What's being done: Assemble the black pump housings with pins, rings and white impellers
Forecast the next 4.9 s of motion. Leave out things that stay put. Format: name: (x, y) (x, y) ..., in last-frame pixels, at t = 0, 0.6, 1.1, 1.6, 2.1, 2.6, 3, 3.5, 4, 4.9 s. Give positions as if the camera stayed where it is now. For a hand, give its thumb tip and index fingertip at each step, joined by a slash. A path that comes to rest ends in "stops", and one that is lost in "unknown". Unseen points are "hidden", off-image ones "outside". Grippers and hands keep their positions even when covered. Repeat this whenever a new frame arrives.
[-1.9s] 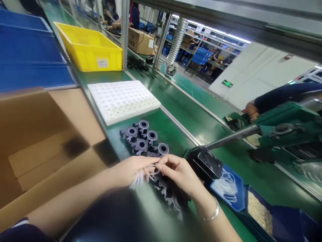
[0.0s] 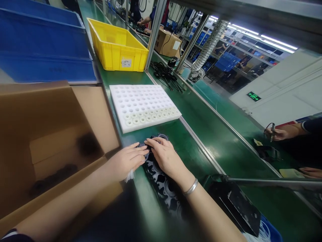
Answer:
bunch of white rings: (130, 175) (133, 176) (135, 181) (139, 185) (142, 182) (136, 196) (136, 196) (136, 193) (136, 196) hidden
white sealing ring: hidden hidden hidden (150, 172) (157, 167) (159, 165) (159, 165) (160, 165) (160, 166) hidden
left hand: (144, 161)/(146, 161) (145, 161)/(151, 158) (146, 165)/(149, 161) (154, 164)/(151, 175) (155, 162)/(154, 170) (151, 181)/(162, 174) (150, 181)/(162, 173) (150, 178)/(161, 172) (152, 181)/(162, 174) unknown
right hand: (154, 150)/(147, 140) (165, 156)/(157, 146) (160, 164)/(151, 152) (159, 168)/(161, 174) (166, 165)/(167, 171) (166, 165)/(168, 169) (168, 166)/(170, 170) (169, 171)/(162, 158) (175, 183)/(168, 170) unknown

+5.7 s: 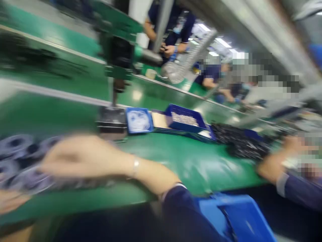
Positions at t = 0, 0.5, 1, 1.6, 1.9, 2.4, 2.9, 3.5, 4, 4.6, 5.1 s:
bunch of white rings: hidden outside outside outside outside (12, 237) (34, 204) (24, 222) outside (49, 226) (50, 227)
white sealing ring: hidden (43, 164) (47, 167) (42, 169) (43, 169) (40, 169) stops
white sealing ring: hidden hidden hidden hidden hidden hidden (46, 184) (55, 187) (75, 169) stops

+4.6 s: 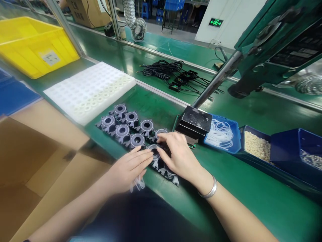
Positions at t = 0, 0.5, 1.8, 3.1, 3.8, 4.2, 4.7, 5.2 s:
bunch of white rings: (138, 184) (138, 185) (147, 182) (158, 205) (155, 199) (175, 179) (228, 131) (229, 139)
left hand: (142, 168)/(154, 160) (145, 168)/(155, 161) (154, 165)/(161, 160) (166, 185)/(175, 177) (160, 175)/(171, 170) (178, 164)/(179, 174) (225, 125)/(227, 126) (226, 136)/(232, 131)
right hand: (159, 149)/(156, 138) (168, 159)/(160, 148) (182, 165)/(184, 171) (191, 176)/(182, 163) (205, 174)/(203, 164) (201, 172)/(195, 168) (197, 172)/(192, 173) (196, 172)/(191, 172)

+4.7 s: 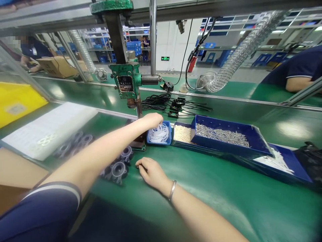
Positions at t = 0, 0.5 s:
left hand: (155, 125)/(159, 125) (155, 132)/(159, 128)

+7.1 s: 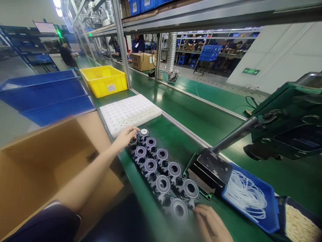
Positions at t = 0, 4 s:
left hand: (138, 129)/(140, 131) (152, 142)/(155, 133)

